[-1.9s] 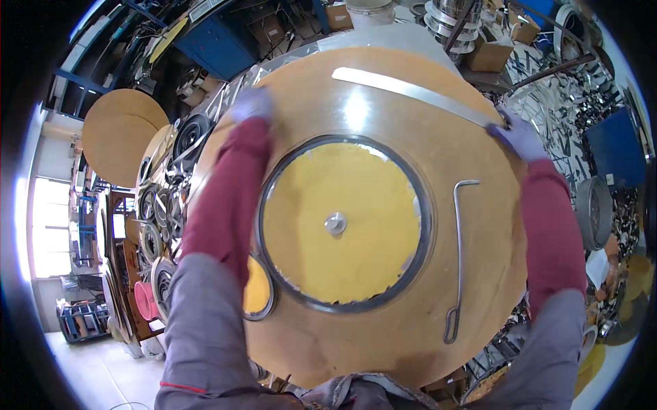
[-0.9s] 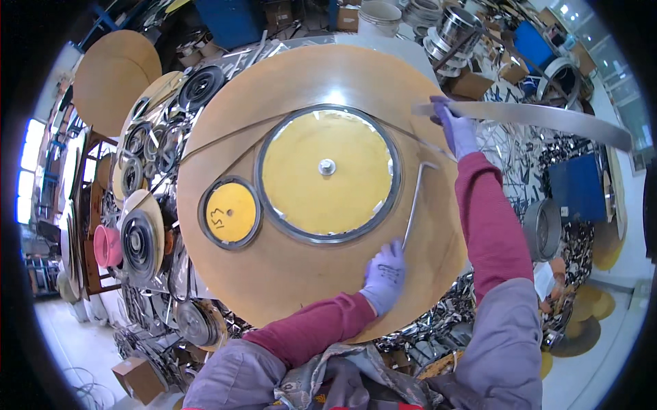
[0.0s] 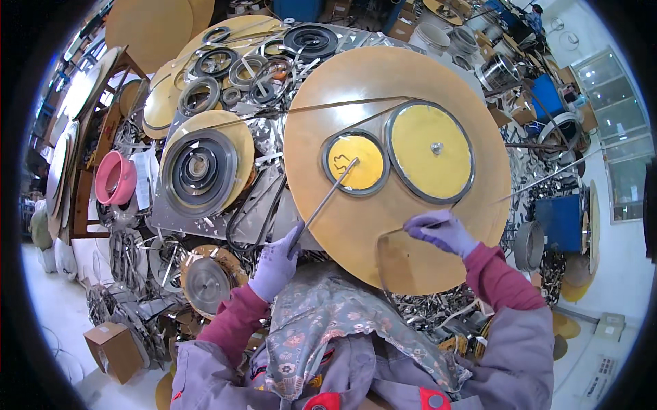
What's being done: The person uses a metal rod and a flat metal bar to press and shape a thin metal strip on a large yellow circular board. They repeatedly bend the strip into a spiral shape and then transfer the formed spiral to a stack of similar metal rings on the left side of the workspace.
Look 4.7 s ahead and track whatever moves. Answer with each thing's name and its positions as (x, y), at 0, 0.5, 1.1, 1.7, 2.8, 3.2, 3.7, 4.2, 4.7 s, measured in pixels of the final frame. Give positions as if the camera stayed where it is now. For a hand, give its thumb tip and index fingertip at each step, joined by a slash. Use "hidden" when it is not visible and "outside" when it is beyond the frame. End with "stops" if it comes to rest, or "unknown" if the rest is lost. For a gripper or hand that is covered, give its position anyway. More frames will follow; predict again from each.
flat metal bar: (503, 199) (470, 98) (484, 155) (490, 198) (467, 224) (471, 182) (467, 177) (424, 131) (421, 130)
hooked metal rod: (320, 207) (306, 193) (331, 191) (359, 99) (319, 150) (326, 188) (333, 199) (325, 197) (329, 204)
small yellow disc marked 153 with metal coil: (355, 162) (334, 161) (355, 156) (401, 84) (342, 134) (346, 160) (354, 166) (349, 160) (355, 168)
left hand: (297, 249)/(301, 222) (290, 254)/(289, 232) (313, 248)/(311, 230) (330, 127)/(331, 118) (273, 194)/(279, 179) (284, 241)/(285, 227) (294, 247)/(296, 238) (298, 243)/(292, 242) (305, 248)/(297, 248)
right hand: (416, 232)/(412, 228) (400, 156)/(399, 156) (445, 139)/(444, 130) (474, 233)/(485, 225) (446, 266)/(461, 257) (458, 233)/(467, 221) (462, 216)/(467, 209) (434, 170)/(437, 163) (433, 170)/(438, 162)

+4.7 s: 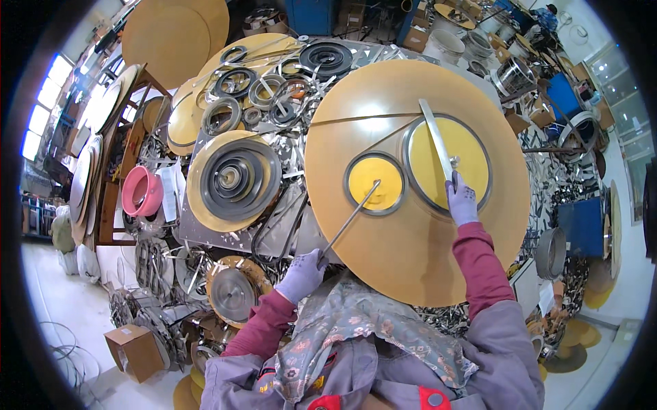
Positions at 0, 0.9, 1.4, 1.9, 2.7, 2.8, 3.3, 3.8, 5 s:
small yellow disc marked 153 with metal coil: (375, 183) (377, 188) (378, 191) stops
thin metal strip: (364, 118) (362, 118) (362, 119) (367, 117) (369, 117) (370, 117) (367, 117) (365, 118) (463, 116)

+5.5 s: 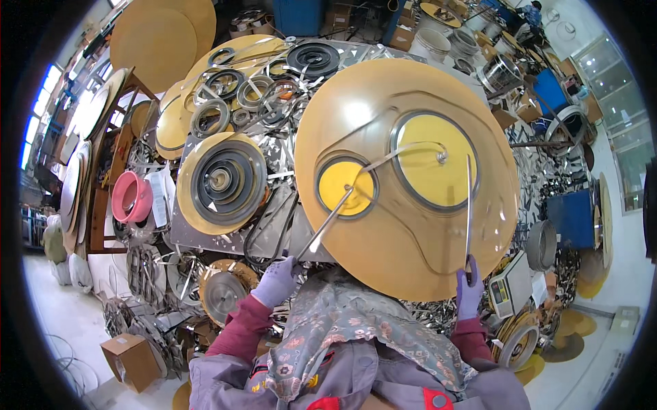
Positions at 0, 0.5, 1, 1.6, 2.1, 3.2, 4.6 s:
flat metal bar: (469, 215) (383, 240) (375, 244) (407, 229) (502, 246) (459, 185) (508, 182)
hooked metal rod: (322, 228) (316, 230) (307, 230) (308, 233) (312, 224) (305, 205) (304, 201)
small yellow disc marked 153 with metal coil: (346, 188) (339, 190) (331, 190) (333, 197) (338, 189) (332, 167) (329, 166)
left hand: (299, 269)/(295, 266) (295, 274)/(291, 271) (286, 276)/(282, 275) (285, 278)/(282, 277) (287, 268)/(285, 267) (282, 248)/(279, 245) (276, 247)/(273, 247)
right hand: (461, 273)/(470, 259) (409, 295)/(412, 275) (403, 298)/(407, 278) (435, 283)/(443, 260) (513, 261)/(503, 235) (474, 213)/(469, 205) (503, 186)/(501, 186)

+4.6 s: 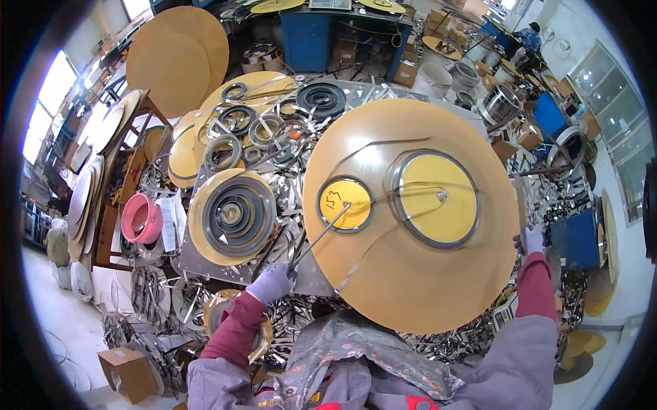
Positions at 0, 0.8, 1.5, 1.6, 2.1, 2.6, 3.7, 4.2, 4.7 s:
flat metal bar: (521, 217) (398, 182) (579, 262) (597, 293) (590, 237) (327, 131) (520, 174) (543, 239) (501, 212)
hooked metal rod: (320, 236) (343, 234) (343, 222) (341, 221) (342, 245) (370, 273) (352, 281) (342, 232) (339, 231)
small yellow disc marked 153 with metal coil: (345, 204) (371, 202) (371, 194) (368, 195) (367, 210) (389, 233) (368, 240) (371, 203) (364, 198)
thin metal strip: hidden hidden hidden hidden hidden (276, 122) (380, 166) (420, 135) (369, 159)
left hand: (290, 277)/(288, 276) (315, 270)/(312, 268) (314, 251)/(311, 249) (312, 254)/(308, 251) (318, 284)/(314, 283) (344, 314)/(340, 312) (342, 322)/(339, 320) (318, 268)/(312, 269) (316, 266)/(310, 266)
right hand: (516, 222)/(514, 222) (432, 217)/(434, 213) (552, 296)/(555, 296) (566, 314)/(567, 317) (581, 258)/(581, 254) (356, 143)/(353, 139) (525, 196)/(528, 197) (551, 255)/(559, 248) (492, 226)/(490, 212)

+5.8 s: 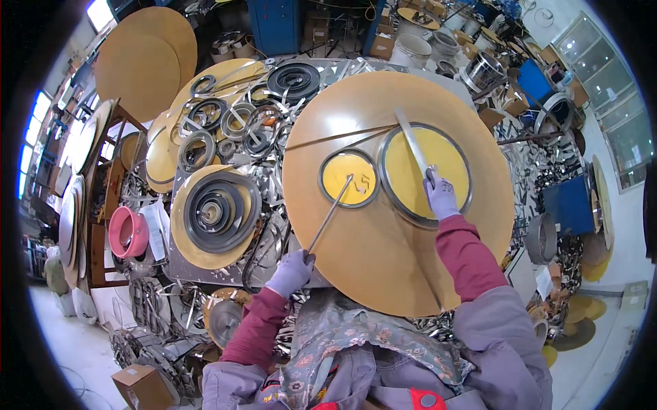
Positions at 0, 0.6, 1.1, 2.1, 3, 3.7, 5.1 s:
flat metal bar: (415, 149) (410, 149) (409, 150) (410, 150) (412, 152) (412, 152) (180, 192)
hooked metal rod: (328, 215) (330, 230) (331, 229) (328, 233) (332, 243) (334, 243) (346, 246)
small yellow disc marked 153 with metal coil: (349, 178) (351, 194) (351, 194) (349, 195) (358, 206) (358, 206) hidden
thin metal strip: (344, 135) (337, 137) (338, 137) (336, 137) (338, 137) (303, 142) hidden
left hand: (315, 260)/(308, 263) (315, 275)/(307, 278) (313, 274)/(306, 276) (312, 276)/(305, 280) (313, 282)/(306, 285) (311, 280)/(305, 282) (332, 280)/(329, 281)
right hand: (428, 181)/(431, 172) (423, 185)/(426, 176) (425, 186)/(428, 177) (426, 187)/(430, 178) (427, 189)/(436, 180) (427, 191)/(434, 180) (192, 177)/(183, 182)

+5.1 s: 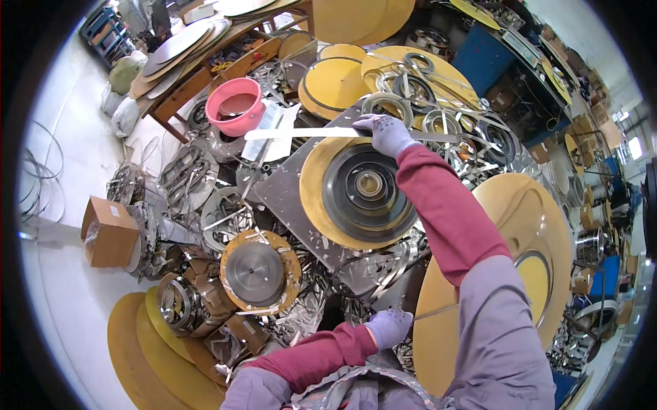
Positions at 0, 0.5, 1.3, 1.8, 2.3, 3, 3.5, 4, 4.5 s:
flat metal bar: (344, 132) (409, 151) (588, 262) (584, 358) (559, 364) (529, 263) (528, 270) stops
hooked metal rod: (441, 310) (429, 314) (427, 317) (405, 319) (390, 344) (401, 320) (428, 301) (445, 290) (436, 303)
small yellow disc marked 153 with metal coil: hidden (458, 297) (466, 301) (448, 305) (434, 333) (445, 305) (467, 290) (480, 275) (474, 289)
thin metal strip: hidden (398, 146) (510, 199) (496, 219) (515, 232) (490, 217) (499, 208) (501, 214) (531, 210)
left hand: (406, 326)/(401, 324) (389, 330)/(385, 325) (387, 334)/(377, 329) (362, 338)/(352, 333) (343, 356)/(335, 350) (354, 337)/(347, 332) (384, 319)/(373, 315) (404, 311)/(393, 307) (396, 321)/(383, 316)
right hand: (371, 132)/(355, 126) (422, 153)/(419, 151) (586, 260)/(589, 255) (577, 355)/(580, 345) (558, 372)/(559, 364) (513, 294)/(518, 289) (514, 298)/(518, 294) (513, 310)/(518, 306) (540, 297)/(533, 295)

